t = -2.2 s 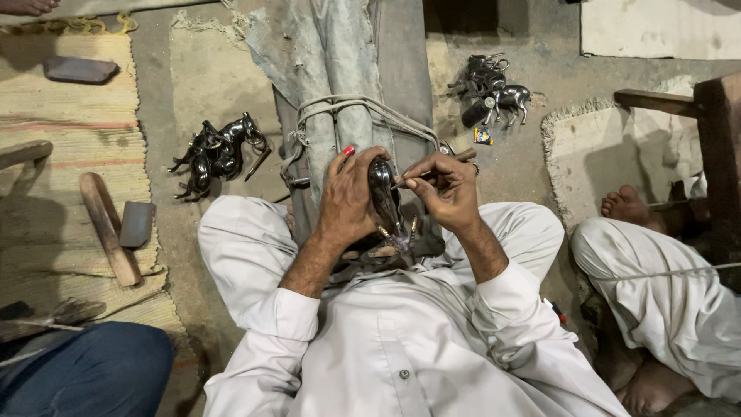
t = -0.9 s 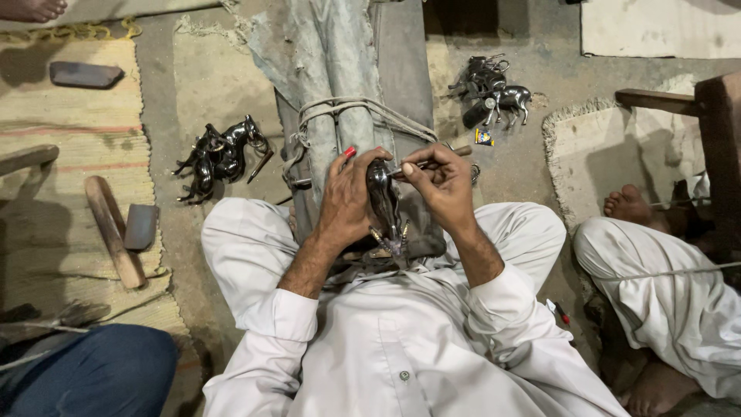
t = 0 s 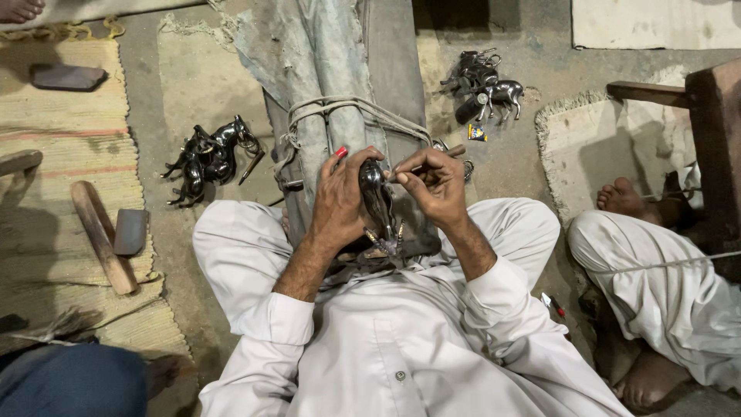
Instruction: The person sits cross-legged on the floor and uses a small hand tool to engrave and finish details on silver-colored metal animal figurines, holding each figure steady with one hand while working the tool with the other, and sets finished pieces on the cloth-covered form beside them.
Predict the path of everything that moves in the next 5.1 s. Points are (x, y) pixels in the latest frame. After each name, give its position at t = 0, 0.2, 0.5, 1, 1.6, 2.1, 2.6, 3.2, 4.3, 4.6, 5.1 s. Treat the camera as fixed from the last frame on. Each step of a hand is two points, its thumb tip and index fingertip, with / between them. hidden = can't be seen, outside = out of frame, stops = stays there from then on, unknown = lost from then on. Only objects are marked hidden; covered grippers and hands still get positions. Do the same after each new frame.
dark shiny metal animal figurine with curved horns: (377, 204) (376, 204) (376, 205) (376, 204) (378, 202) (396, 198) (411, 194) (382, 176) (385, 180) stops
slim engraving tool with brown handle: (426, 163) (426, 170) (426, 174) (427, 176) (429, 178) (430, 152) (471, 172) (445, 194) (443, 169) (442, 173) (442, 181)
left hand: (384, 198)/(372, 151) (383, 197)/(371, 151) (383, 197)/(372, 152) (385, 200)/(372, 152) (392, 194)/(375, 150) (385, 215)/(390, 155) (386, 217)/(400, 181) (380, 152)/(376, 122) (386, 154)/(375, 134) stops
right hand: (401, 175)/(402, 172) (399, 182)/(402, 178) (401, 183)/(402, 182) (402, 188)/(403, 188) (407, 193)/(406, 192) (403, 169)/(415, 133) (444, 177)/(467, 147) (420, 196)/(421, 185) (409, 179)/(408, 174) (410, 184)/(408, 181) (412, 192)/(410, 189)

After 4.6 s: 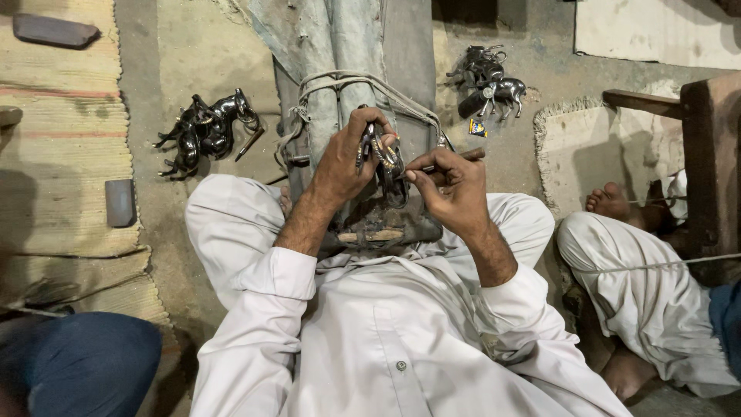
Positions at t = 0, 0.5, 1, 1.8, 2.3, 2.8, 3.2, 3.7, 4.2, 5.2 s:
slim engraving tool with brown handle: (445, 163) (444, 171) (448, 177) (448, 188) (446, 162) (445, 160) (444, 167) (442, 173) (443, 177) (427, 175)
right hand: (411, 173)/(410, 170) (413, 181)/(411, 177) (420, 189)/(416, 183) (425, 199)/(418, 198) (416, 164)/(417, 160) (413, 166)/(414, 162) (412, 175)/(413, 171) (413, 182)/(415, 180) (419, 190)/(417, 187) (387, 207)/(423, 153)

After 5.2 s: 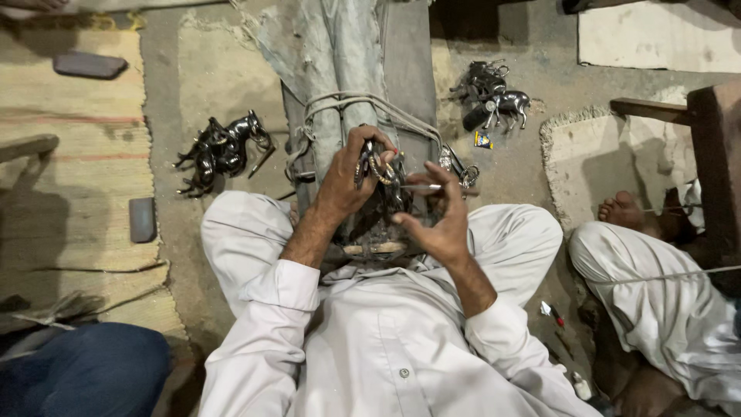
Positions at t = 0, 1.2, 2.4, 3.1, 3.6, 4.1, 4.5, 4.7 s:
dark shiny metal animal figurine with curved horns: (388, 183) (360, 159) stops
slim engraving tool with brown handle: (432, 188) (446, 156) (428, 141) (432, 154) (427, 145) (427, 143) (431, 155) (432, 159)
left hand: (389, 154)/(380, 137) (369, 214)/(351, 186) (370, 215)/(353, 201) stops
right hand: (394, 219)/(427, 166) (421, 153)/(422, 142) (398, 148)/(397, 141) (405, 161)/(397, 154) (397, 148)/(398, 142) (398, 148)/(398, 141) (401, 160)/(398, 152) (405, 164)/(400, 157)

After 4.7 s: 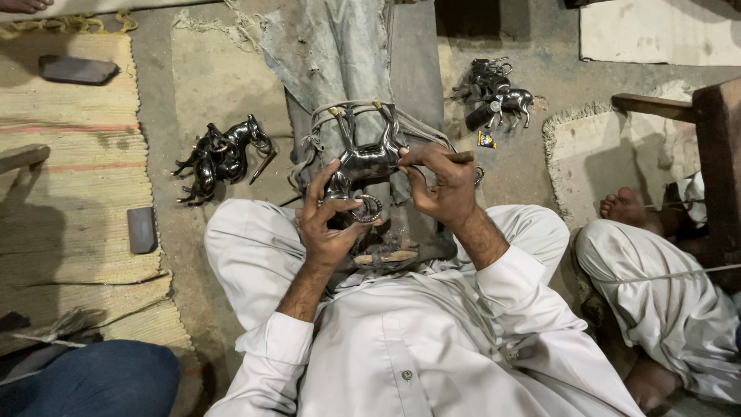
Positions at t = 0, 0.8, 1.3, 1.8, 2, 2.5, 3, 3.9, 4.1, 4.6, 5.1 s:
slim engraving tool with brown handle: (438, 162) (410, 155) (407, 157) (415, 157) (416, 153) (413, 162) (416, 158) (389, 145) stops
right hand: (410, 168)/(405, 161) (377, 157)/(379, 149) (376, 158)/(378, 152) (385, 160)/(383, 155) (385, 155)/(385, 149) (385, 167)/(384, 161) (387, 168)/(385, 161) (367, 163)/(362, 153) (372, 167)/(364, 156) (366, 165)/(362, 155) (375, 175)/(367, 162)

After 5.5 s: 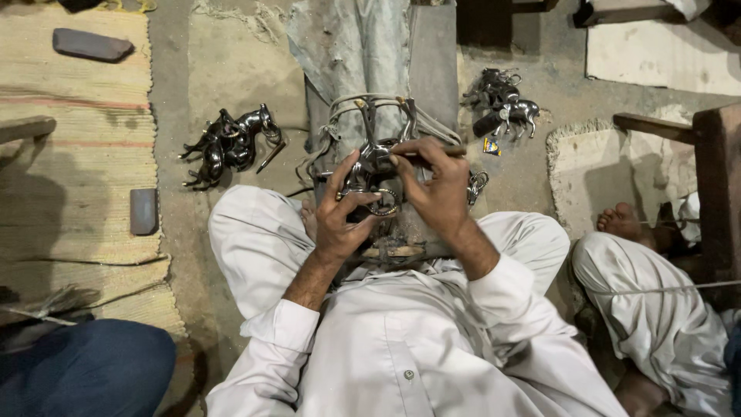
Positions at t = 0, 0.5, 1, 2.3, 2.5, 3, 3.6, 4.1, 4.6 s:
dark shiny metal animal figurine with curved horns: (376, 161) (373, 161) (372, 159) (377, 161) (377, 161) (376, 159) (365, 196) (395, 142) (378, 149)
slim engraving tool with brown handle: (426, 153) (416, 151) (415, 160) (407, 180) (406, 181) (406, 185) (414, 205) (456, 173) (450, 175)
left hand: (385, 212)/(377, 197) (378, 214)/(373, 198) (379, 213)/(374, 197) (389, 213)/(355, 196) (388, 213)/(354, 197) (389, 209)/(350, 193) (390, 220)/(338, 179) (376, 173)/(368, 127) (375, 171)/(321, 114)
right hand: (394, 156)/(395, 148) (387, 152)/(389, 142) (385, 162)/(387, 155) (381, 179)/(381, 173) (383, 184)/(379, 177) (382, 187)/(388, 173) (400, 219)/(401, 201) (436, 178)/(446, 155) (420, 170)/(430, 145)

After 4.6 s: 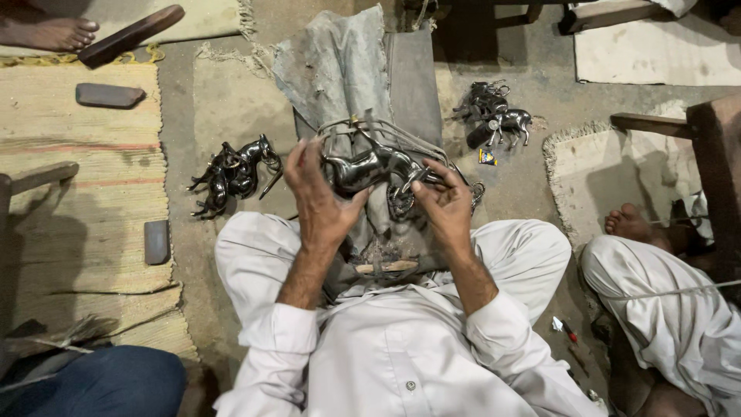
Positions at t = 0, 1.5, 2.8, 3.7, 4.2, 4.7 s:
dark shiny metal animal figurine with curved horns: (373, 168) (373, 199) (377, 199) stops
slim engraving tool with brown handle: (446, 188) (414, 168) (417, 162) (412, 161) (416, 167) (437, 178)
left hand: (371, 189)/(314, 139) (379, 217)/(361, 180) stops
right hand: (415, 185)/(424, 159) (391, 179)/(389, 172) (397, 184)/(395, 177) (386, 178)/(388, 171) (402, 191)/(397, 181) (407, 182)/(407, 173)

